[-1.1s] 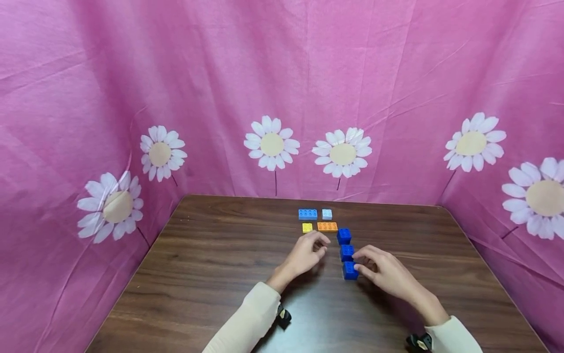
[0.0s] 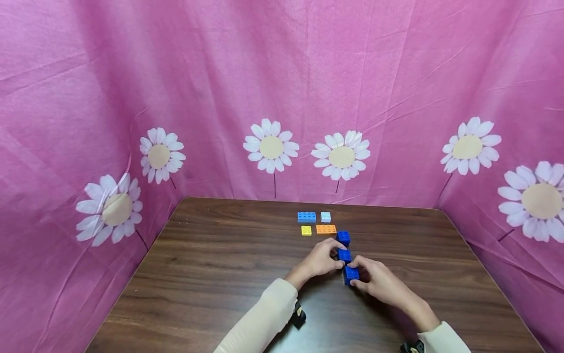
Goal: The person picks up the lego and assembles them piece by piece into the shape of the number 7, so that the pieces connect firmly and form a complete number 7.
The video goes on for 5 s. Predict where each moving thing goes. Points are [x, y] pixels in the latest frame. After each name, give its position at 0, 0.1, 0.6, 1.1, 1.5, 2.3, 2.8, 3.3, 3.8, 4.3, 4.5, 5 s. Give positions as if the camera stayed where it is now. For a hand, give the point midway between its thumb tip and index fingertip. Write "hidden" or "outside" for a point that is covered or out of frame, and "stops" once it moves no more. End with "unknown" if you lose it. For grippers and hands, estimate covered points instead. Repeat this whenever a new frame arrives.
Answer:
dark blue square brick: [352, 276] [352, 276] [351, 275] [351, 276] [348, 272] [335, 254] [326, 254] [322, 258] stops
dark blue square brick: [345, 256] [344, 257] [327, 264] [321, 268] [320, 269] [321, 269] [321, 268] [321, 271] stops
left hand: [352, 260] [351, 261] [335, 268] [329, 270] [330, 273] stops
right hand: [357, 279] [357, 279] [356, 280] [357, 280] [353, 275] [338, 257] [330, 259] [325, 264] stops

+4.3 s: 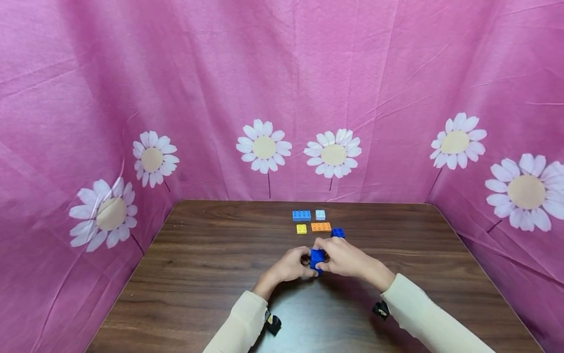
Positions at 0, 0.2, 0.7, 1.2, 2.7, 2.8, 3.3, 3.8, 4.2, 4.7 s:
left hand: [323, 271] [323, 271] [323, 272] [322, 272] [322, 272] [323, 271] [324, 270] [323, 266] [329, 259] [327, 254]
right hand: [321, 264] [320, 263] [321, 265] [321, 264] [343, 242] [346, 237] [343, 234] [341, 238] stops

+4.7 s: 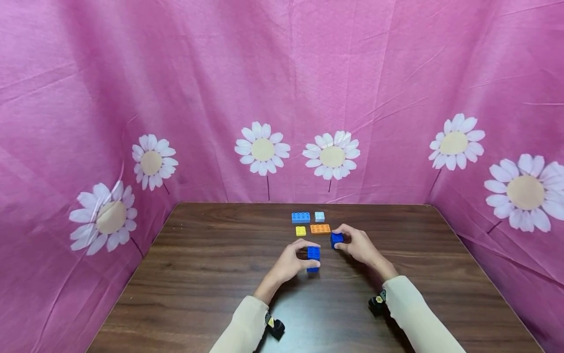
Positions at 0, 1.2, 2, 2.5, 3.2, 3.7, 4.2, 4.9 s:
dark blue square brick: [337, 240] [337, 239] [335, 234] [332, 233] [325, 234] [317, 237] [314, 242] [314, 245]
right hand: [341, 240] [341, 240] [338, 235] [334, 235] [326, 235] [320, 239] [316, 245] [316, 248]

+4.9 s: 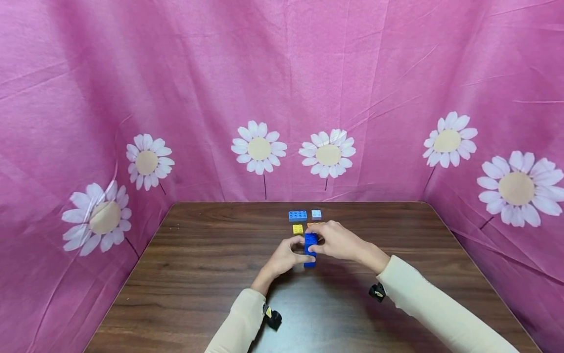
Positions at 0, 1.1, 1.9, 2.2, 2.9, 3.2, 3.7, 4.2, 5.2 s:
right hand: [313, 246] [313, 245] [314, 246] [314, 246] [314, 245] [314, 245] [320, 244] [326, 228] [329, 238]

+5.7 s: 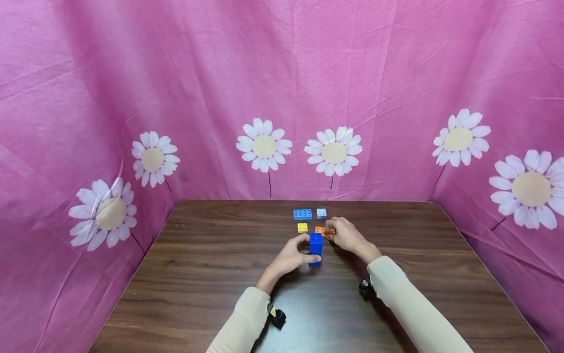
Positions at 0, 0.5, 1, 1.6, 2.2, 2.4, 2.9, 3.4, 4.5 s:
orange rectangular brick: [324, 231] [324, 231] [324, 222] [319, 221] [314, 226] stops
left hand: [325, 253] [324, 245] [324, 242] [326, 240] stops
right hand: [334, 238] [333, 236] [333, 226] [329, 224] [324, 230] stops

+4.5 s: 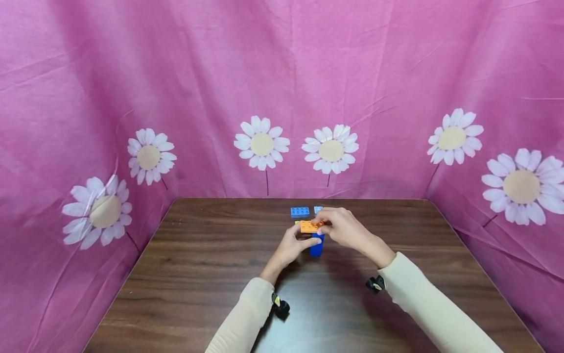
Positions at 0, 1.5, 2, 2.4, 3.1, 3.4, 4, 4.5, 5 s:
dark blue square brick: [317, 246] [343, 239] [358, 236] stops
dark blue square brick: [316, 253] [341, 246] [356, 243] stops
dark blue square brick: [318, 237] [344, 231] [358, 228] stops
orange rectangular brick: [311, 227] [342, 221] [358, 217] stops
small yellow brick: [298, 223] [298, 223] [298, 223] [298, 223] [298, 223] [298, 223] [300, 226] [301, 232] [301, 236]
left hand: [325, 233] [317, 244] [298, 248] [297, 250] [295, 233] [294, 219] [300, 212] [303, 221] [302, 225]
right hand: [322, 230] [352, 227] [369, 221] [370, 219] [329, 230] [312, 230] [304, 229] [303, 236] [306, 242]

